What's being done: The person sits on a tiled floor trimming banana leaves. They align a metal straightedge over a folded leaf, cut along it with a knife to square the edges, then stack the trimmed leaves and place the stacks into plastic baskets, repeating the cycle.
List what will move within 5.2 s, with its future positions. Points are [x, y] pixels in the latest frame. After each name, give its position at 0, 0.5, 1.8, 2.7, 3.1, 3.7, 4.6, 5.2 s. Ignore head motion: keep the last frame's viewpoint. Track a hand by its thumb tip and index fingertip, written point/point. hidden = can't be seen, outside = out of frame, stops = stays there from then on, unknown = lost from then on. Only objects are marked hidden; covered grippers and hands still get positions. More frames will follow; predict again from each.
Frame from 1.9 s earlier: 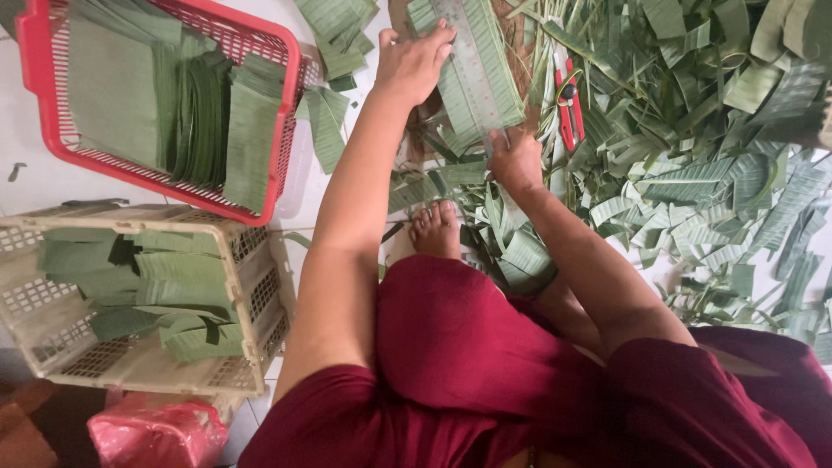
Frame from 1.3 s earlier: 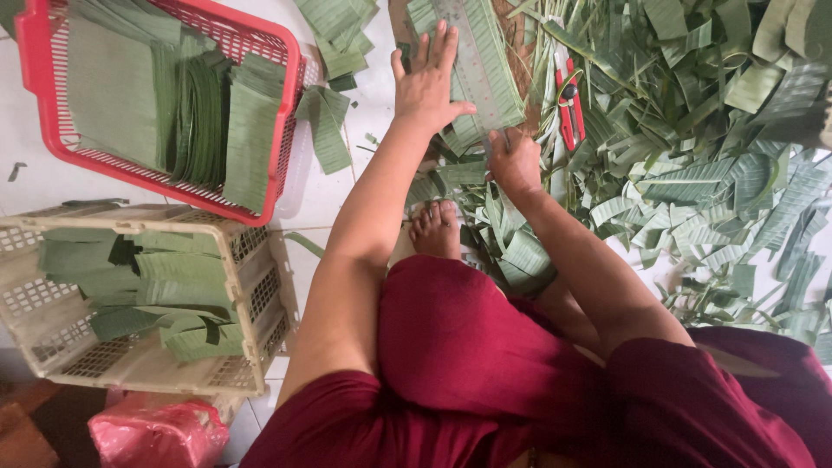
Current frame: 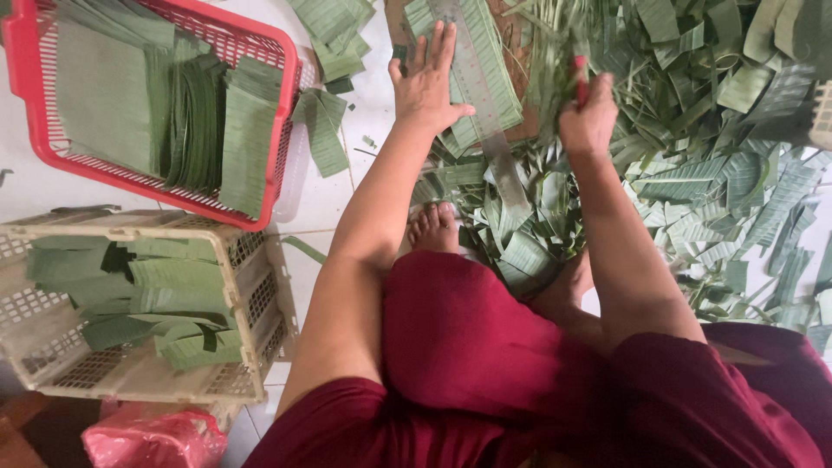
metal ruler: [480, 91] [476, 94] [482, 114] [475, 99] [477, 89] [477, 103] [474, 87] [477, 93]
red-handled knife: [580, 68] [493, 33] hidden [513, 158] [524, 118] [469, 11] [514, 149] [474, 12]
wide stack of banana leaf sheets: [468, 73] [455, 68] [456, 77] [462, 78] [461, 70] [451, 71] [455, 69] [448, 69]
right hand: [574, 93]/[600, 68] [481, 60]/[500, 48] unknown

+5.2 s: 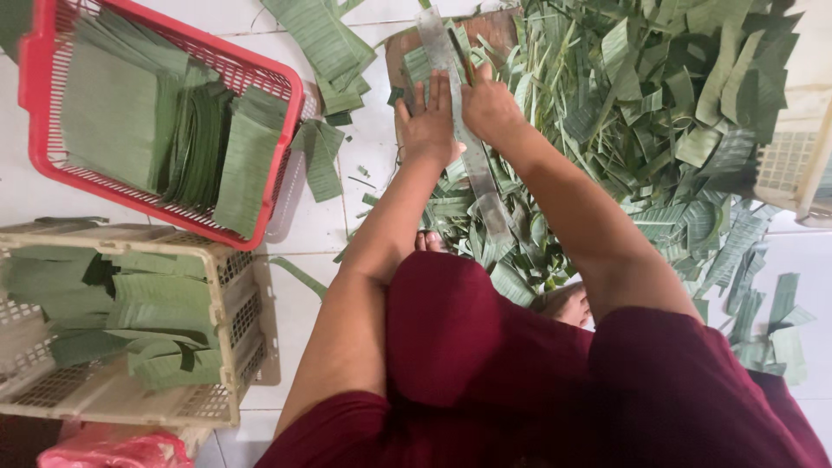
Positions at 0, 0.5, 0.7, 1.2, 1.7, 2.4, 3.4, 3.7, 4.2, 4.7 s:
metal ruler: [465, 133] [463, 130] [463, 128] [463, 126] [462, 131] [460, 125] [461, 120] [465, 127] [554, 90] [553, 57]
red-handled knife: [465, 62] [473, 100] [493, 159] [501, 108] [459, 51] [499, 121] [493, 146] [549, 125] [545, 114] [563, 113]
left hand: [460, 148]/[442, 72] [457, 147]/[441, 71] [453, 144]/[441, 69] [461, 146]/[442, 68] [460, 148]/[443, 71] [463, 147]/[441, 69] [460, 149]/[437, 68] [454, 141]/[429, 69] [433, 96]/[404, 39] [433, 96]/[395, 55]
right hand: [462, 83]/[483, 69] [468, 123]/[482, 112] [492, 186]/[502, 173] [493, 142]/[506, 130] [454, 75]/[471, 62] [498, 148]/[514, 140] [501, 169]/[510, 163] [512, 151]/[548, 135] [519, 154]/[559, 118] [434, 124]/[467, 94]

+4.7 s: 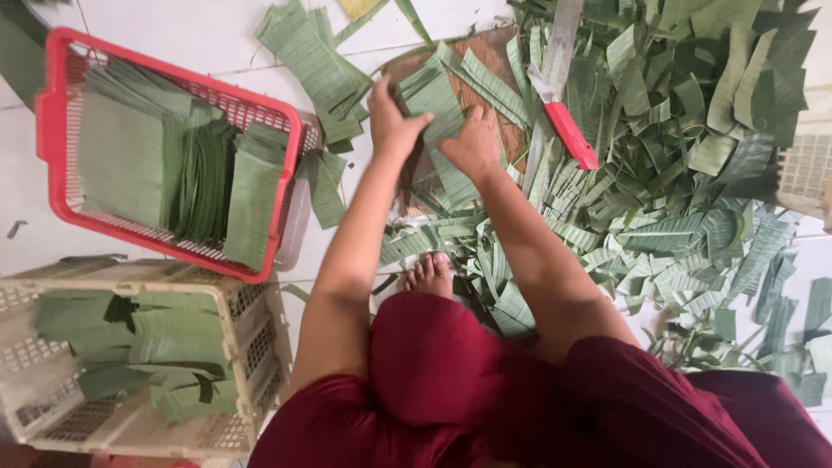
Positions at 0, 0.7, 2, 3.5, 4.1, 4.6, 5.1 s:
wide stack of banana leaf sheets: [439, 127] [425, 139] [406, 158] [444, 148] [450, 154] [463, 155] [449, 146]
left hand: [435, 114]/[395, 76] [413, 128]/[405, 118] [400, 131]/[439, 125] [455, 119]/[497, 103] [459, 118]/[501, 100] [461, 119]/[502, 98] [467, 112]/[498, 84]
right hand: [437, 141]/[469, 109] [424, 150]/[452, 110] [479, 115]/[476, 112] [582, 134]/[561, 74] [599, 112]/[565, 82] [510, 169]/[510, 114] [612, 114]/[604, 75]

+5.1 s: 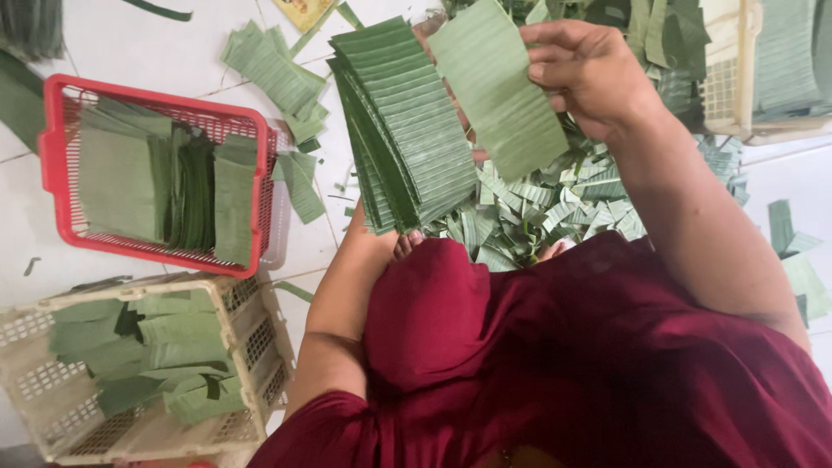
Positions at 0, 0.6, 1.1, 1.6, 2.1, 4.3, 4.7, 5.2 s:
wide stack of banana leaf sheets: [400, 125] [398, 126] [405, 127] [405, 123] [453, 75] hidden hidden hidden
left hand: [409, 90]/[434, 63] [415, 86]/[435, 58] [419, 81]/[437, 53] [392, 92]/[418, 72] [435, 57]/[422, 47] outside [326, 137]/[331, 131] [342, 171]/[344, 168]
right hand: [533, 71]/[520, 38] [528, 77]/[511, 35] [518, 75]/[505, 31] [416, 135]/[430, 82] [456, 95]/[479, 56] unknown

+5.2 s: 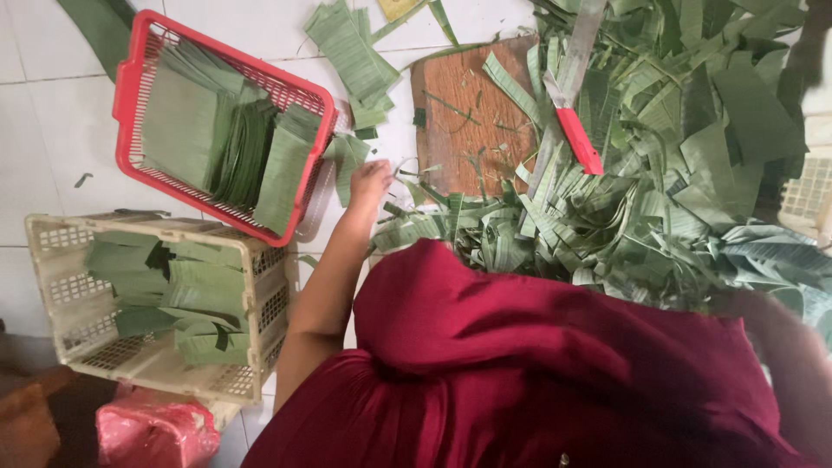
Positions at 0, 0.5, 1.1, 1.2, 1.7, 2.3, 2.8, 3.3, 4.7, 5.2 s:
metal ruler: [569, 85] [569, 85] [569, 85] [569, 85] [569, 85] [569, 85] [569, 85] [569, 85] [587, 151] [482, 145]
narrow stack of banana leaf pieces: [352, 57] [352, 55] [344, 53] [349, 55] [440, 110] [447, 116] [463, 124] [464, 122] [470, 116] [468, 111]
left hand: [389, 160]/[390, 157] [349, 66]/[345, 72] [365, 87]/[368, 80] [374, 89]/[374, 82] [455, 124]/[415, 67] [456, 133]/[433, 73] [449, 134]/[450, 119] [443, 128]/[445, 116] [471, 160]/[457, 101] [473, 159]/[460, 96]
right hand: [713, 310]/[709, 298] [423, 61]/[418, 57] [361, 84]/[395, 61] [369, 87]/[396, 63] [492, 128]/[493, 102] [464, 139]/[473, 113] [504, 144]/[504, 118] [512, 142]/[511, 126] [592, 120]/[607, 110] [494, 159]/[509, 155]

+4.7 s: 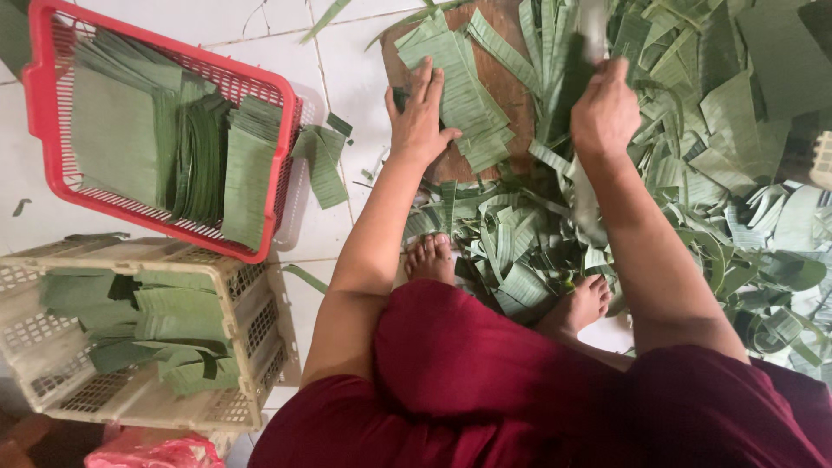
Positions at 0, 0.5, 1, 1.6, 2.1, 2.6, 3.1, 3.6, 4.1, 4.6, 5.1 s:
metal ruler: [589, 117] [472, 122] [480, 132] [476, 130] [474, 136] [473, 135] [474, 126] stops
red-handled knife: [580, 96] [580, 96] [594, 63] [533, 74] [454, 50] [453, 52] [513, 156] [472, 63] [461, 46] [453, 51] [508, 145]
right hand: [590, 80]/[605, 66] [484, 134]/[500, 128] [566, 129]/[585, 112] [532, 97]/[550, 66] [459, 85]/[478, 65] [457, 86]/[471, 66] [525, 182]/[533, 167] [481, 105]/[492, 85] [467, 81]/[484, 64] [461, 85]/[474, 66] [525, 175]/[530, 158]

